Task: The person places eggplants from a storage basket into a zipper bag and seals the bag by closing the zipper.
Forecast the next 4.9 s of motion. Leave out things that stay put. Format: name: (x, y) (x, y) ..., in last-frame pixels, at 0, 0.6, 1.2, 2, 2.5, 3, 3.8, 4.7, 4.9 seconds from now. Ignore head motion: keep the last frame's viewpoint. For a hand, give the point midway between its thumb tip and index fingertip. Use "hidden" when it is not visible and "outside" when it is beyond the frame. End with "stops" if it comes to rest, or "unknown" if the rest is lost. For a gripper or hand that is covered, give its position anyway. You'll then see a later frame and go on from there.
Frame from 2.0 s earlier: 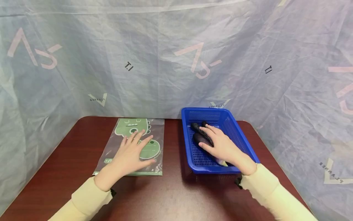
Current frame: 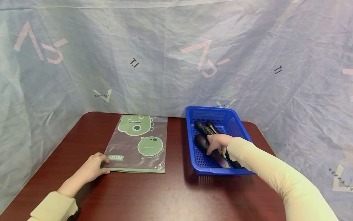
large purple eggplant: (210, 150) (214, 150) (215, 145) (216, 138) (213, 131) (204, 127) (187, 136) (170, 162) (168, 166)
left hand: (109, 169) (108, 167) (107, 167) (104, 158) (108, 155) (114, 152) (118, 152) stops
right hand: (207, 148) (209, 145) (211, 140) (211, 134) (207, 126) (201, 122) (184, 131) (166, 158) (164, 162)

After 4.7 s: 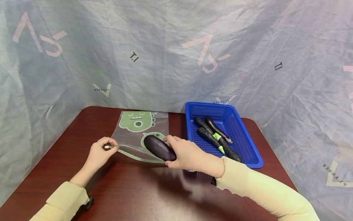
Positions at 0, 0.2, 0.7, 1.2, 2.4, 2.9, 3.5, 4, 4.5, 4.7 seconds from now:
large purple eggplant: (169, 156) (167, 160) (162, 168) (160, 168) (158, 167) (156, 168) (156, 168) (154, 165) (152, 157) (151, 155)
right hand: (165, 153) (163, 157) (159, 166) (157, 165) (154, 166) (158, 171) (159, 170) (155, 166) (152, 160) (152, 160)

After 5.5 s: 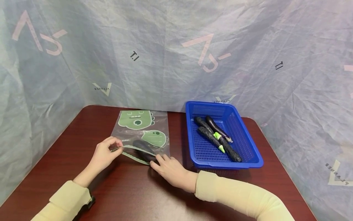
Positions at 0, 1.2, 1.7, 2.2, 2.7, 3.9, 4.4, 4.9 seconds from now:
large purple eggplant: (150, 154) (145, 152) (144, 151) (144, 151) (143, 151) (135, 143) (133, 141) (132, 141)
right hand: (156, 165) (151, 164) (152, 164) (160, 163) (154, 163) (145, 156) stops

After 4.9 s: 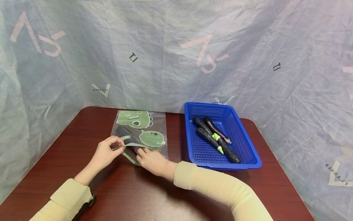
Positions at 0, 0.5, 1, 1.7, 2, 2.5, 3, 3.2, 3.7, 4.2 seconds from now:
right hand: (141, 158) (144, 162) (149, 160) (166, 141) (174, 135) (186, 126) (195, 122) (197, 121) (199, 124) (204, 129)

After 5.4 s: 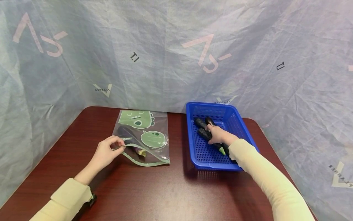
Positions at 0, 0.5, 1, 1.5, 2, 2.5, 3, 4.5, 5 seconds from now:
slim dark eggplant with bright green stem: (211, 139) (211, 140) (210, 139) (210, 138) (207, 134) (206, 129) (204, 126) (181, 138) (172, 149)
right hand: (207, 137) (208, 137) (208, 137) (206, 135) (203, 131) (203, 125) (199, 122) (177, 134) (169, 145)

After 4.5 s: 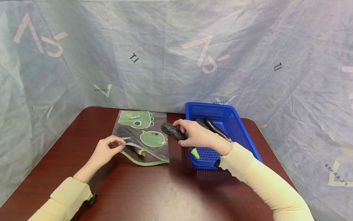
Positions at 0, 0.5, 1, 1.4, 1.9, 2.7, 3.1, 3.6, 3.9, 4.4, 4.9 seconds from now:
slim dark eggplant with bright green stem: (180, 138) (172, 148) (167, 162) (165, 167) (166, 170) (166, 169) (166, 168) (164, 167) (163, 167) stops
right hand: (176, 134) (168, 145) (162, 159) (160, 165) (161, 168) (162, 167) (163, 165) (162, 162) (158, 161) (157, 160) (155, 166)

